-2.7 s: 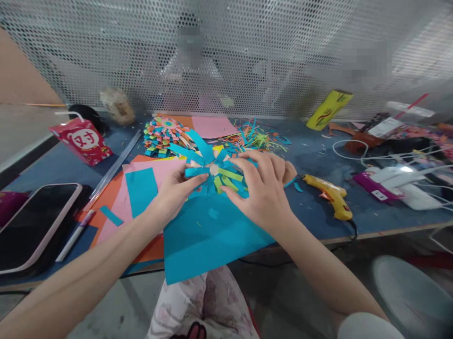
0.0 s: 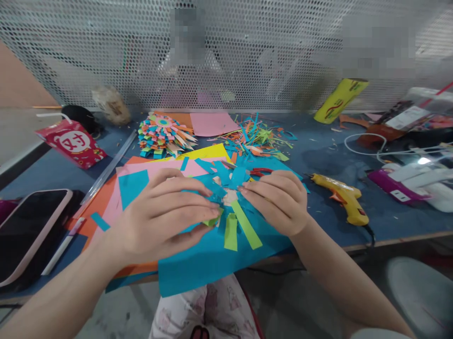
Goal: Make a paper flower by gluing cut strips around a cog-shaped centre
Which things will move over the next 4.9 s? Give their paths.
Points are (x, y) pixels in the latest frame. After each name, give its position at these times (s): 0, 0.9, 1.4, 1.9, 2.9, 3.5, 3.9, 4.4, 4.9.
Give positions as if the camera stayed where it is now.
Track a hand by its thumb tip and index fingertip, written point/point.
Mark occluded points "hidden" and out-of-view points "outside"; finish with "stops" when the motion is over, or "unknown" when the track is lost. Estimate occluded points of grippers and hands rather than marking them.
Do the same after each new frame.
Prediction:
blue and green paper flower with cog-shaped centre: (229, 197) (230, 193) (220, 191) (219, 190) (240, 177) (231, 185) (229, 186) (228, 186) (221, 208)
left hand: (207, 221)/(220, 222) (210, 221)/(224, 214) (198, 199)/(207, 176) (206, 186)/(202, 169) (211, 191)/(207, 176) (217, 199)/(207, 174) (212, 196)/(205, 174) (190, 166)/(191, 153) (202, 177)/(198, 165)
right hand: (248, 195)/(236, 200) (246, 192)/(237, 192) (234, 196)/(234, 195) (228, 192)/(230, 194) (255, 183)/(243, 181) (245, 192)/(235, 194) (242, 195)/(230, 196) (239, 189)/(241, 188) (228, 207)/(237, 205)

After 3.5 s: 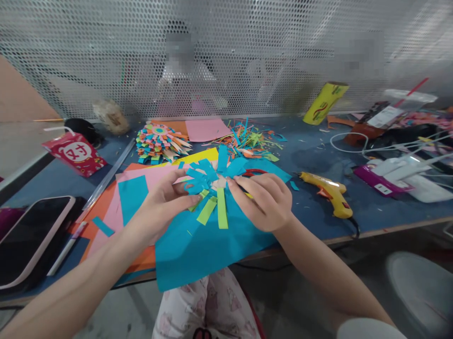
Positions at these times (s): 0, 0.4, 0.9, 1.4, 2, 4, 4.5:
blue and green paper flower with cog-shaped centre: (219, 184) (218, 185) (217, 185) (210, 204) (210, 205) (212, 185) (211, 184)
left hand: (206, 196)/(198, 175) (201, 194)/(197, 176) (180, 168)/(182, 157) (192, 177)/(188, 167) (193, 178)/(187, 170) (144, 131)/(148, 118) (201, 181)/(206, 162)
right hand: (232, 190)/(222, 192) (230, 192)/(218, 193) (227, 187)/(229, 186) (217, 203)/(226, 202) (217, 205)/(229, 204) (217, 189)/(227, 191) (220, 187)/(225, 191)

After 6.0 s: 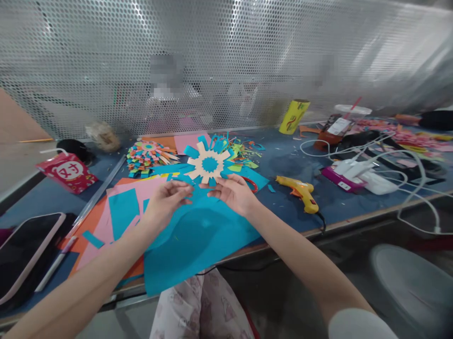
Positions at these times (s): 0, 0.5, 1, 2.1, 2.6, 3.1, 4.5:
blue and green paper flower with cog-shaped centre: (210, 164) (197, 187) (203, 181) (201, 185) (198, 186) (205, 178) (200, 178)
left hand: (193, 187)/(186, 186) (174, 194)/(179, 170) (190, 198)/(188, 188) (190, 197)/(190, 191) (181, 192)/(180, 188) (159, 169)/(152, 167) (187, 214)/(192, 199)
right hand: (216, 180)/(222, 180) (206, 191)/(200, 188) (221, 184)/(206, 176) (216, 188)/(200, 184) (213, 192)/(200, 179) (222, 183)/(207, 172) (213, 183)/(204, 176)

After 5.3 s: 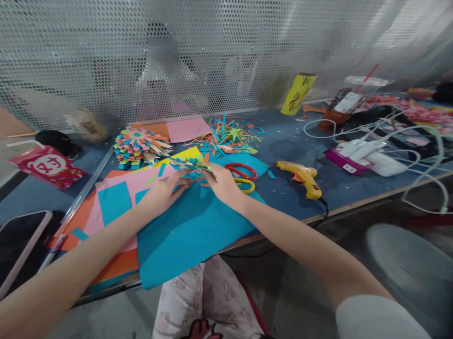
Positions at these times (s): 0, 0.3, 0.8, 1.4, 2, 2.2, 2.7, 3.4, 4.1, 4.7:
left hand: (188, 185)/(193, 172) (188, 188)/(198, 175) (167, 209)/(177, 198) (182, 195)/(191, 186) (168, 204)/(176, 183) (175, 198)/(180, 177) (181, 196)/(189, 181) (185, 190)/(194, 175) (187, 207)/(202, 185) (181, 208)/(185, 175)
right hand: (198, 170)/(190, 165) (204, 170)/(192, 164) (205, 173)/(193, 168) (204, 172)/(194, 170) (203, 172)/(194, 168) (202, 172)/(193, 167) (204, 174)/(194, 170) stops

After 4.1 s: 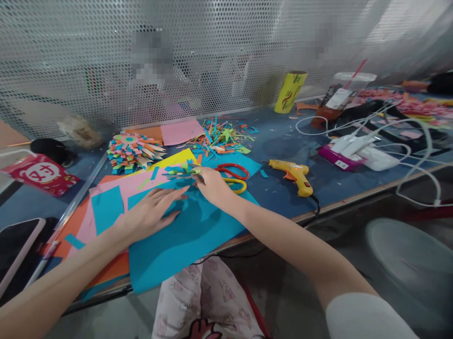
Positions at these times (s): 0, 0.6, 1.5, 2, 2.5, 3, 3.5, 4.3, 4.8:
left hand: (178, 209)/(190, 187) (173, 211)/(174, 178) (165, 224)/(175, 203) (168, 204)/(156, 175) (143, 228)/(143, 202) (99, 267)/(102, 268) (119, 219)/(123, 211) (145, 197)/(154, 182) (133, 199)/(138, 200)

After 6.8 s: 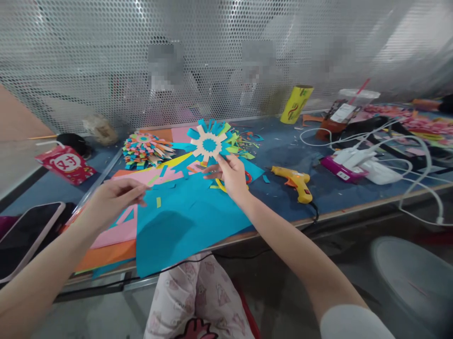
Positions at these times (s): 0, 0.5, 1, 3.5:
blue and green paper flower with cog-shaped centre: (209, 145) (197, 154) stops
right hand: (213, 152)/(215, 157) (203, 160)/(210, 166) stops

